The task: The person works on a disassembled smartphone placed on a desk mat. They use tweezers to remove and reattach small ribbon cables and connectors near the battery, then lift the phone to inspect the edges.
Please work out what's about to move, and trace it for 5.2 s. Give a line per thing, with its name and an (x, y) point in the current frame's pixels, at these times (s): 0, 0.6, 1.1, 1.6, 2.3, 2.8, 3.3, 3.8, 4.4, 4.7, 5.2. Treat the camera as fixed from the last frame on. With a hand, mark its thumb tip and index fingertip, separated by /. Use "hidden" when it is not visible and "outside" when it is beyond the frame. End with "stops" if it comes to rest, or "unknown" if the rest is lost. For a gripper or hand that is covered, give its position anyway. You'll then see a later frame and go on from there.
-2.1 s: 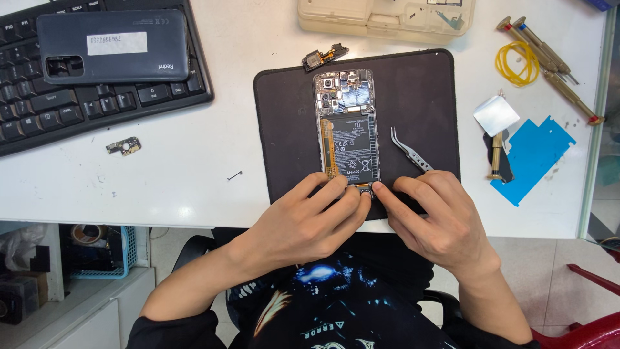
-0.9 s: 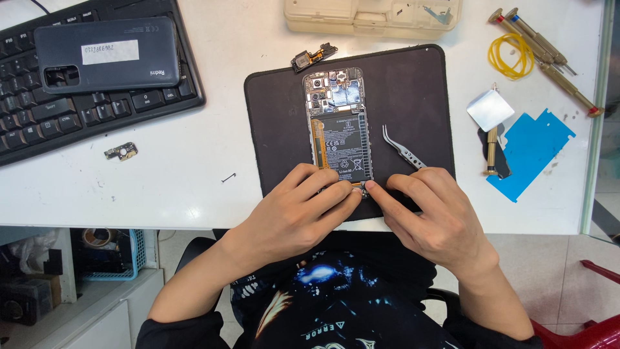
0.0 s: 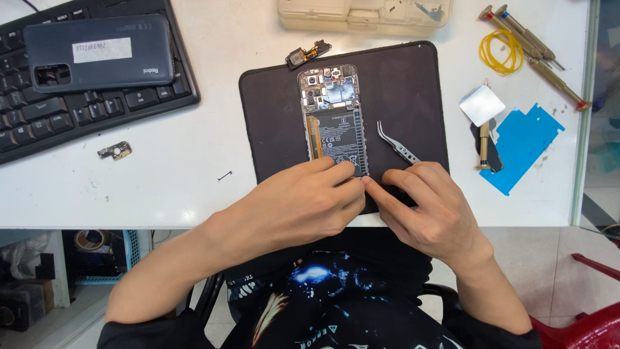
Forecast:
left hand: (342, 205)/(343, 194) (342, 202)/(345, 193) (339, 204)/(351, 191) (333, 205)/(347, 188) (341, 197)/(354, 187) (337, 196)/(347, 188) (328, 206)/(344, 184) (329, 209)/(339, 193) (328, 210)/(335, 196) (330, 208)/(339, 195) (335, 211)/(351, 189)
right hand: (381, 203)/(367, 181) (384, 201)/(366, 179) (383, 201)/(366, 179) (384, 202)/(369, 180) (384, 205)/(370, 182) (384, 203)/(371, 182) (381, 209)/(368, 189) (375, 209)/(365, 193) (378, 205)/(370, 195) (386, 190)/(377, 185) (385, 193)/(374, 185)

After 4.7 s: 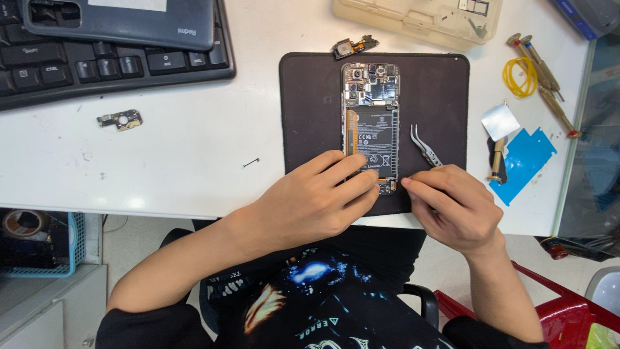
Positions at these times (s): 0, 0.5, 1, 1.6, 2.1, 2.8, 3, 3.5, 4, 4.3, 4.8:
curved metal tweezers: (429, 155) (429, 155) (429, 155) (429, 155) (432, 142) (429, 140) (430, 139) (434, 142) hidden hidden hidden
left hand: (361, 200)/(372, 187) (364, 203)/(384, 182) (365, 199)/(385, 181) (360, 194)/(387, 175) (364, 198)/(370, 185) (372, 197)/(370, 186) (373, 200)/(376, 184) (376, 209)/(377, 192) (370, 207)/(378, 196) (371, 206)/(370, 195) (366, 202)/(363, 194)
right hand: (407, 186)/(404, 180) (407, 189)/(403, 180) (404, 189)/(401, 179) (418, 167)/(418, 159) (432, 158)/(435, 146) (439, 151)/(443, 143) (439, 151)/(443, 141) (433, 151)/(441, 131) (409, 122)/(404, 96) stops

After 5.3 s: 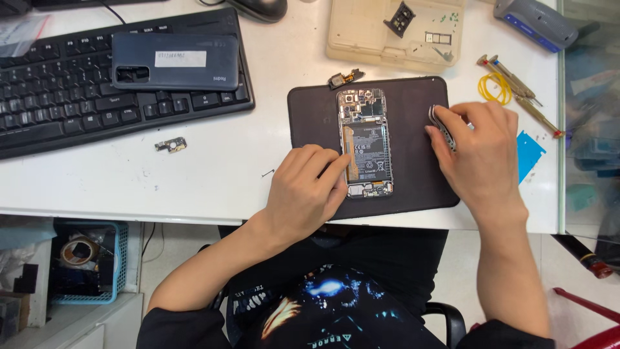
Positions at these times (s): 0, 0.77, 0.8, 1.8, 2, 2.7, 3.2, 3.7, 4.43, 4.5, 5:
small black loudspeaker module: (346, 79) (335, 87) (334, 88) (373, 204) (366, 197) (357, 188) stops
left hand: (340, 176)/(347, 156) (344, 177)/(350, 162) (343, 176)/(349, 161) (354, 207)/(365, 199) (348, 194)/(354, 183) (343, 199)/(345, 182) (347, 198)/(345, 183) (348, 196)/(345, 185) stops
right hand: (430, 132)/(436, 113) (338, 88)/(340, 83) (340, 89)/(342, 85) (384, 211)/(390, 197) (381, 204)/(386, 192) (372, 198)/(373, 188) (376, 198)/(372, 186) (374, 197)/(371, 188) (375, 194)/(371, 186) (375, 194)/(370, 187) (375, 198)/(364, 186)

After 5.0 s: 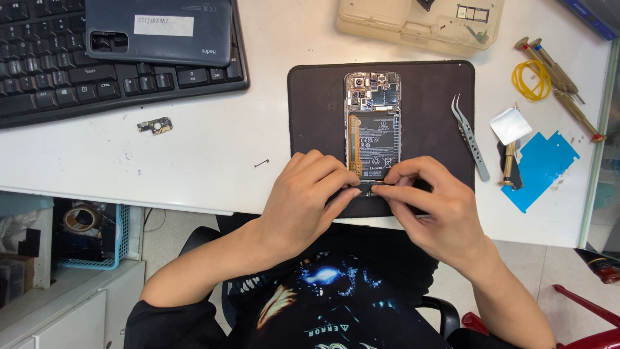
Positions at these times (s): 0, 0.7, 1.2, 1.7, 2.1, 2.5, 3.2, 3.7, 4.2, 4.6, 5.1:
left hand: (360, 195)/(354, 186) (356, 217)/(353, 191) (346, 208)/(355, 188) (349, 214)/(354, 192) (349, 207)/(354, 191) (350, 209)/(353, 192) (353, 213)/(350, 193) (350, 215)/(346, 201) (355, 205)/(377, 186) (354, 211)/(377, 186) (357, 212)/(376, 183)
right hand: (388, 197)/(377, 185) (392, 203)/(369, 192) (386, 200)/(368, 190) (394, 205)/(395, 192) (390, 205)/(391, 190) (391, 208)/(389, 193) (390, 204)/(388, 189) (387, 203)/(386, 189) (394, 208)/(389, 187) (426, 190)/(425, 172) (417, 188)/(417, 174)

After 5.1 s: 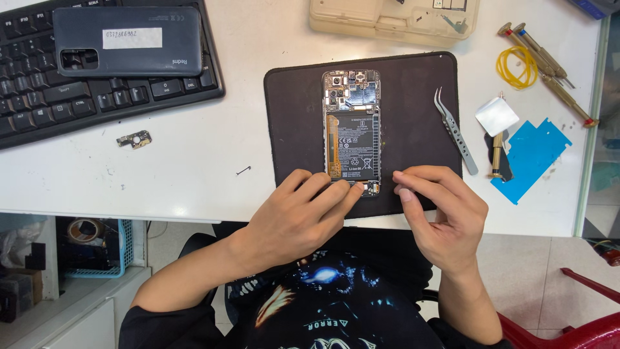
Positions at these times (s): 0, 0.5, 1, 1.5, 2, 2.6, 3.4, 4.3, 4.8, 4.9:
small black loudspeaker module: (355, 188) (352, 189) (357, 191) (363, 198) stops
blue Redmi back cover with white label: (128, 42) (128, 42) (128, 42) (128, 42) (128, 42) (95, 17) (90, 8) (89, 14) outside outside
left hand: (343, 216)/(359, 185) (340, 213)/(363, 185) (343, 213)/(369, 189) (339, 223)/(357, 204) (111, 79)/outside (100, 71)/outside (87, 76)/outside (76, 71)/outside outside outside
right hand: (402, 189)/(401, 174) (402, 187)/(400, 173) (409, 187)/(406, 172) (412, 179)/(411, 169) (416, 183)/(412, 167) (411, 183)/(408, 168) stops

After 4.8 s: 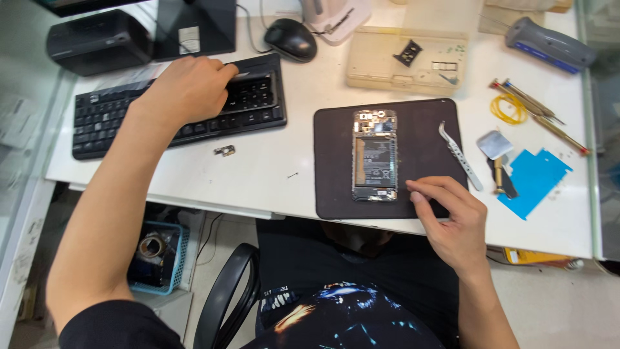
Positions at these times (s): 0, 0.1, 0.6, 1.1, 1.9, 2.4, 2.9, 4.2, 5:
disassembled smartphone: (375, 155) (375, 155) (375, 155) (375, 155) (361, 157) (372, 171) (366, 171) stops
small black loudspeaker module: (374, 195) (374, 195) (374, 195) (374, 195) (394, 187) (407, 183) (402, 182) stops
blue Redmi back cover with white label: (199, 72) (191, 67) (150, 77) (160, 86) stops
black phone midframe: (237, 94) (237, 94) (237, 94) (236, 90) (318, 156) (375, 181) (370, 181) stops
left hand: (216, 89)/(223, 75) (203, 76)/(206, 68) (151, 94)/(142, 71) (220, 119)/(217, 73) (286, 172)/(312, 110) (339, 195)/(371, 138) (335, 193)/(358, 147) (329, 192)/(329, 188) (329, 195)/(343, 149)
right hand: (415, 195)/(412, 182) (414, 194)/(411, 181) (412, 195)/(409, 181) (416, 194)/(415, 181) (359, 198)/(381, 145) (397, 229)/(413, 151) (390, 214)/(397, 156) (392, 219)/(399, 166) (391, 215)/(397, 166)

